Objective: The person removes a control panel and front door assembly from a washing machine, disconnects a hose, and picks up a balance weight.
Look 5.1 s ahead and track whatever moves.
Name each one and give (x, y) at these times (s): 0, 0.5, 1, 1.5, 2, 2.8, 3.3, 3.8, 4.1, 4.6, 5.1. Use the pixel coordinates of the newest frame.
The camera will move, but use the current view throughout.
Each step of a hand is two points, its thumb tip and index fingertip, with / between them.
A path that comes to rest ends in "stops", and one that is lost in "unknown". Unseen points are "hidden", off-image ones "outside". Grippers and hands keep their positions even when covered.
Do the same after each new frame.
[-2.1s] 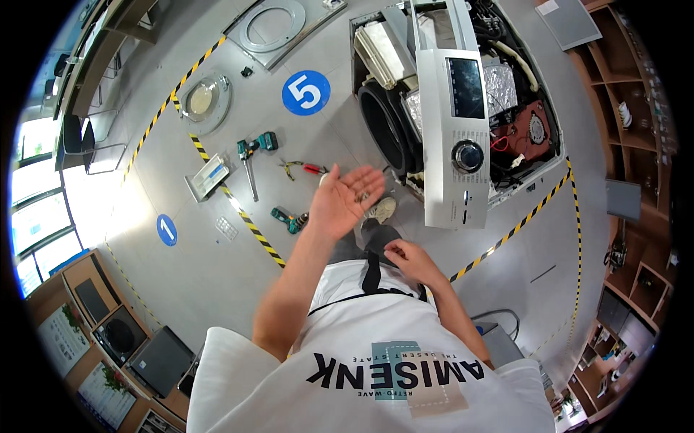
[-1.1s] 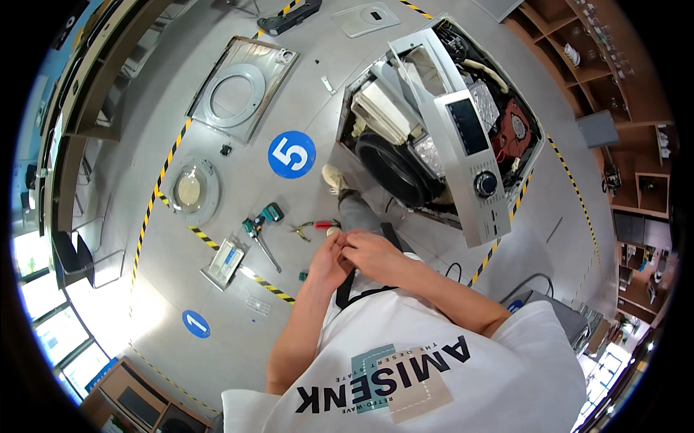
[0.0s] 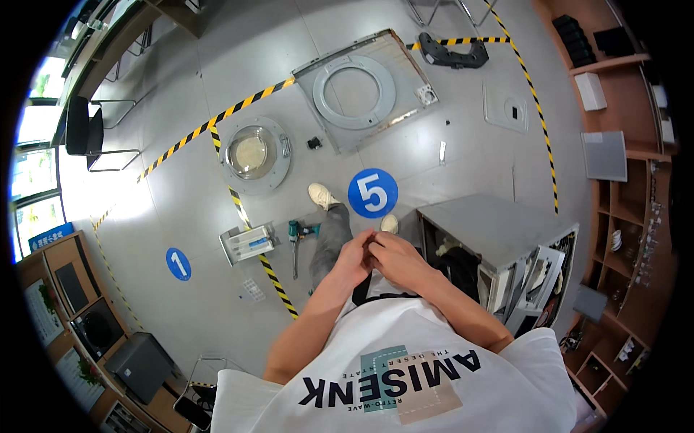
grey washer front panel with round opening: (363, 90) (363, 90) (363, 90) (363, 90) (363, 90) (363, 90) (360, 97) (361, 86) (365, 67) (371, 37) outside
left hand: (369, 231)/(378, 234) (312, 181)/(318, 190) (294, 197)/(301, 202) (289, 209)/(291, 206) (290, 210)/(289, 208) (323, 176)/(323, 178) (319, 173)/(320, 176) (309, 163)/(310, 169) (311, 122)/(312, 138) (324, 89)/(326, 98) outside/(331, 17)
right hand: (376, 260)/(375, 253) (323, 199)/(323, 193) (356, 186)/(355, 183) (352, 181)/(351, 178) (353, 186)/(351, 182) (379, 145)/(381, 153) (374, 136)/(376, 138) (375, 119)/(376, 125) (373, 86)/(374, 95) (377, 67)/(389, 72) (361, 13)/(358, 5)

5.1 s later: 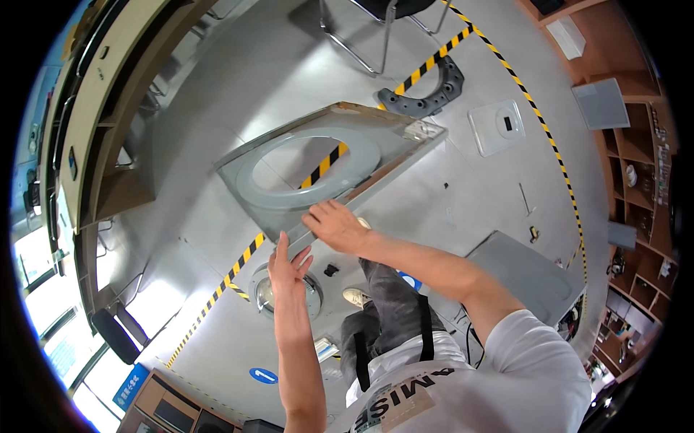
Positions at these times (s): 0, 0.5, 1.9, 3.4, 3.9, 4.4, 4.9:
grey washer front panel with round opening: (323, 162) (302, 131) (418, 400) (469, 401) (476, 411) (476, 397) (471, 368)
left hand: (280, 236)/(288, 241) (259, 281)/(277, 273) (284, 327)/(307, 325) (486, 360)/(484, 367) (492, 349)/(489, 355) (487, 346)/(487, 351) (479, 347)/(477, 352)
right hand: (321, 229)/(310, 220) (358, 164)/(363, 136) outside outside/(488, 426) outside (480, 422)/(483, 414) (491, 396)/(493, 388)

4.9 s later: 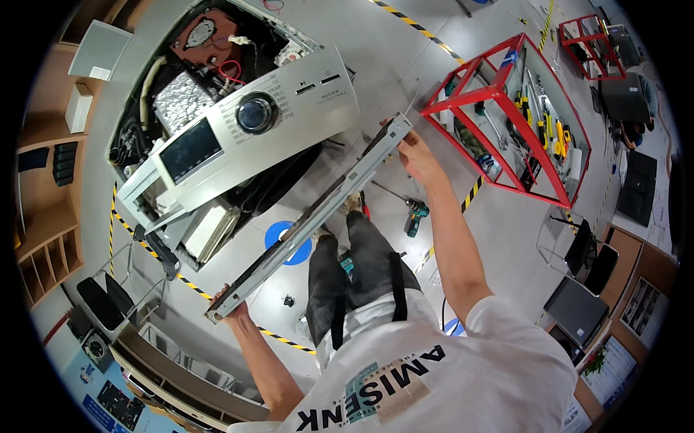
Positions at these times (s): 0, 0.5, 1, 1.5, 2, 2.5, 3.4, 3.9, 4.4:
grey washer front panel with round opening: (314, 216) (319, 213) (329, 200) (330, 205) (297, 278) (258, 339) (207, 369) (189, 343) (193, 346)
left hand: (212, 298)/(218, 299) (222, 293)/(229, 293) (224, 289)/(230, 290) (221, 290)/(228, 292) (236, 360)/(241, 357) (238, 392)/(235, 382) (225, 384)/(218, 371) (211, 387)/(210, 378) (220, 379)/(218, 373)
right hand: (397, 142)/(389, 126) (404, 127)/(397, 107) (399, 123)/(392, 106) (405, 129)/(396, 112) (375, 209)/(344, 195) (264, 344)/(244, 334) (221, 398)/(210, 392) (199, 385)/(190, 379) (213, 374)/(204, 374)

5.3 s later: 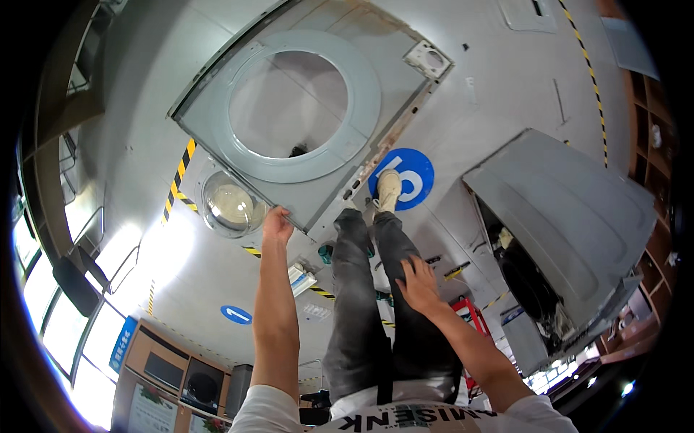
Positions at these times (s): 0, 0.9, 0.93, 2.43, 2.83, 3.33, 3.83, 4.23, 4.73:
grey washer front panel with round opening: (304, 103) (303, 110) (303, 109) (443, 197) stops
silver control panel with dial and display: (584, 325) (584, 325) (584, 325) (584, 325) (584, 325) (584, 325) (584, 325) (577, 327) (563, 303)
left hand: (287, 212)/(281, 201) (278, 182)/(284, 182) (278, 182)/(283, 182) (429, 193)/(422, 188) (450, 254)/(445, 248) (484, 289)/(483, 283) (544, 365)/(545, 363) (616, 313)/(634, 301) (625, 271)/(619, 252)
right hand: (401, 282)/(406, 262) (401, 275)/(405, 253) (402, 275)/(405, 253) (431, 302)/(437, 301) (415, 322)/(416, 322) (409, 314)/(406, 313) (502, 347)/(502, 340) (543, 361)/(541, 351) (539, 362)/(539, 353)

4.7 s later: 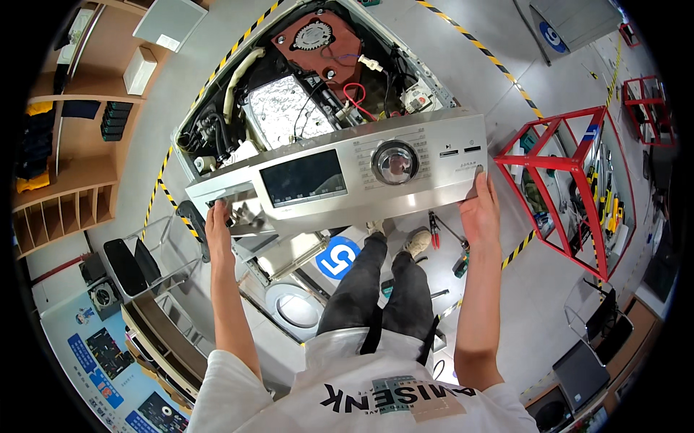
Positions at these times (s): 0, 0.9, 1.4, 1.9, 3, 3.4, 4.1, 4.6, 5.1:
silver control panel with dial and display: (347, 176) (322, 183) (384, 275) (467, 287) (523, 295) (413, 275) (290, 139) (268, 122) (288, 113)
left hand: (217, 202)/(224, 203) (147, 185)/(162, 155) (420, 343)/(437, 334) (487, 346)/(499, 338) (442, 305)/(443, 282) (442, 431)/(440, 371) (148, 202)/(134, 162) outside outside
right hand: (484, 174)/(475, 162) (464, 201)/(447, 190) (454, 209)/(432, 202) (510, 325)/(498, 306) (530, 371)/(551, 342) (427, 417)/(476, 363) (391, 343)/(391, 324) (423, 220)/(430, 203) (423, 206)/(424, 197)

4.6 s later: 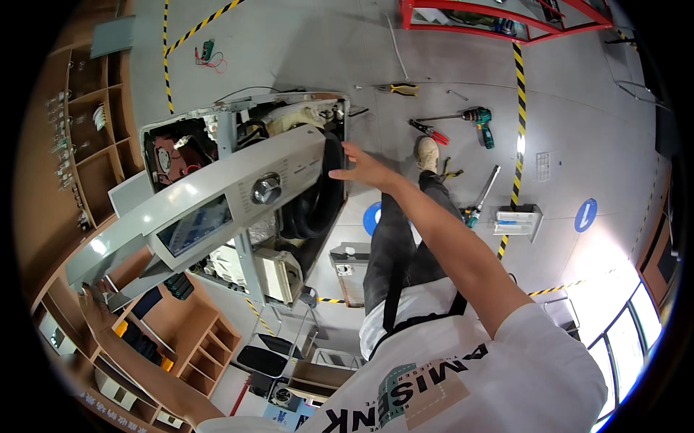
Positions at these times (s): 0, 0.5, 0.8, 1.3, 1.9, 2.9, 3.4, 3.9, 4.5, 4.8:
silver control panel with dial and display: (222, 206) (205, 196) (205, 183) (212, 179) (216, 196) hidden hidden hidden hidden hidden
left hand: (83, 284)/(87, 276) (101, 241)/(96, 229) (117, 193)/(127, 201) (139, 192)/(142, 192) (264, 260)/(227, 258) unknown
right hand: (332, 173)/(343, 144) (287, 183)/(298, 166) (267, 186)/(289, 164) (271, 183)/(285, 164) (352, 113)/(360, 115) (339, 133)/(341, 126) (341, 134)/(343, 131) (342, 132)/(342, 128) (347, 119)/(344, 121) (346, 116)/(344, 117)

